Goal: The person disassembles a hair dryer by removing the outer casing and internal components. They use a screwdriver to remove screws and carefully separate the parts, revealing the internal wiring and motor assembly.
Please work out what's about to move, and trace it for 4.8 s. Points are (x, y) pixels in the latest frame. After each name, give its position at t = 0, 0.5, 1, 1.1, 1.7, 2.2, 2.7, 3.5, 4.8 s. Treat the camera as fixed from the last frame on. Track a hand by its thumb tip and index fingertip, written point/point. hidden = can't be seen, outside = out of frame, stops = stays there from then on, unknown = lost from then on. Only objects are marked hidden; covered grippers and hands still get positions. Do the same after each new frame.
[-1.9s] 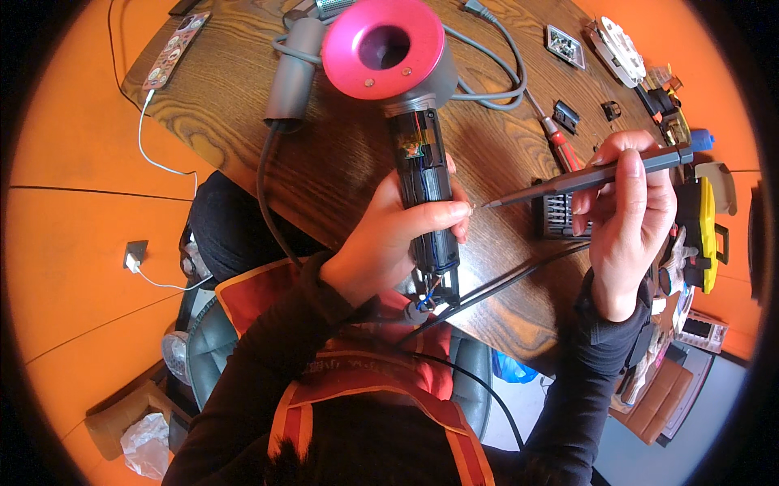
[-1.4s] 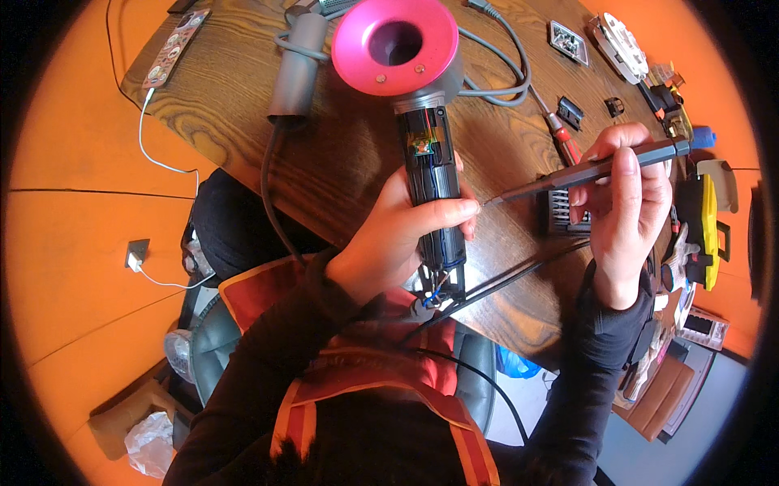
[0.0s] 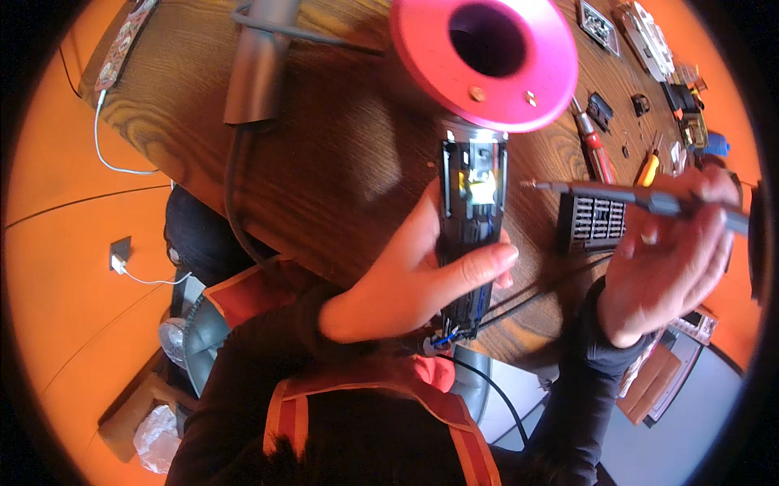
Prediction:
pink and grey hair dryer: (475, 148) (490, 151) (499, 150) (510, 149) (514, 120) (491, 120) stops
dark grey precision screwdriver: (639, 198) (640, 221) (597, 267) (577, 274) (479, 246) (521, 226) (557, 204) (572, 212) (563, 293)
tiny metal screw: (525, 183) (528, 172) (339, 126) (339, 126) (339, 126) hidden hidden (439, 193) (433, 220)
left hand: (502, 251)/(494, 204) (515, 267)/(500, 198) (522, 267)/(505, 170) (524, 267)/(503, 166) (525, 235)/(512, 183) (489, 203)/(459, 135) (336, 128)/(328, 119) (417, 201)/(382, 134) (393, 205)/(381, 106)
right hand: (717, 215)/(697, 163) (728, 308)/(710, 217) (661, 352)/(671, 277) (629, 375)/(648, 303) (486, 305)/(485, 265) (507, 255)/(528, 252) (548, 243)/(565, 221) (676, 235)/(626, 172) (625, 384)/(630, 279)

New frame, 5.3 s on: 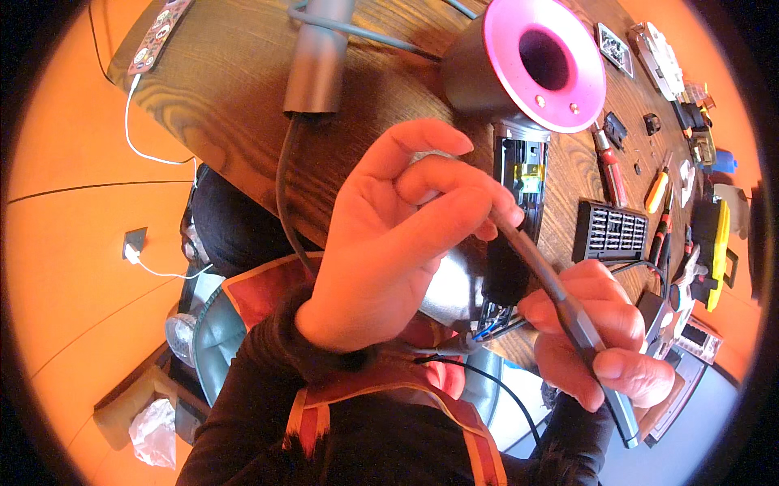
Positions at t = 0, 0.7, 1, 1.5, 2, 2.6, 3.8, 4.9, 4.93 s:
dark grey precision screwdriver: (570, 316) (554, 311) (566, 299) (599, 273) (585, 262) (619, 225) (633, 131) (633, 144) (631, 138)
tiny metal screw: (482, 193) (512, 173) (523, 166) (511, 155) (502, 144) (497, 144) hidden hidden hidden
left hand: (462, 188)/(465, 116) (486, 168)/(499, 143) (439, 135)/(507, 146) (415, 114)/(503, 138) (402, 122)/(464, 118) (486, 171)/(493, 147) (522, 243)/(510, 154) stops
right hand: (565, 414)/(587, 342) (505, 370)/(576, 364) (505, 371)/(571, 325) (529, 299)/(561, 251) (519, 286)/(552, 244) (611, 221)/(612, 192) unknown

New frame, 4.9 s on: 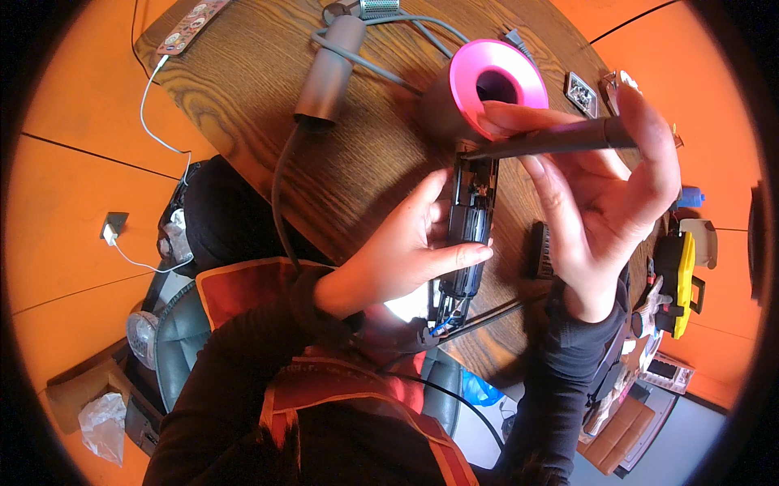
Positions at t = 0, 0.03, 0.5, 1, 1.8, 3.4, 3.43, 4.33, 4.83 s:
pink and grey hair dryer: (477, 163) (477, 164) (477, 161) (478, 163) (470, 146) (476, 159) stops
dark grey precision screwdriver: (554, 140) (553, 137) (560, 136) (545, 144) (486, 201) (534, 128) (536, 131) (548, 420) (499, 400)
right hand: (517, 157)/(631, 63) (513, 159)/(622, 64) (509, 141)/(663, 85) (517, 163)/(636, 85) (458, 231)/(446, 198) (508, 153)/(599, 76) (508, 155)/(596, 77) outside outside

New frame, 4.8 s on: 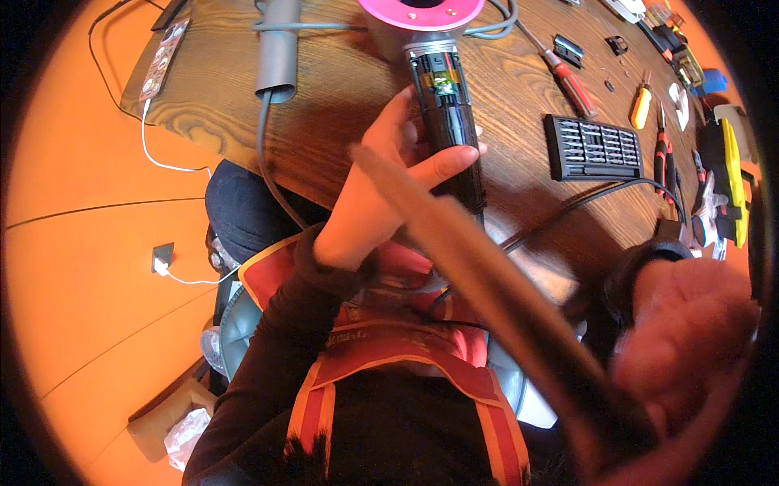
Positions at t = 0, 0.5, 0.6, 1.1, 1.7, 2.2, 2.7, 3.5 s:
pink and grey hair dryer: (435, 63) (441, 62) (442, 64) (449, 70) stops
dark grey precision screwdriver: (536, 334) hidden hidden (516, 2) outside outside outside outside
left hand: (469, 151)/(447, 97) (474, 154)/(462, 94) (476, 153)/(457, 87) (481, 160)/(458, 88) (481, 160)/(455, 82) (480, 159)/(454, 78) (483, 162)/(463, 85) (484, 155)/(459, 79)

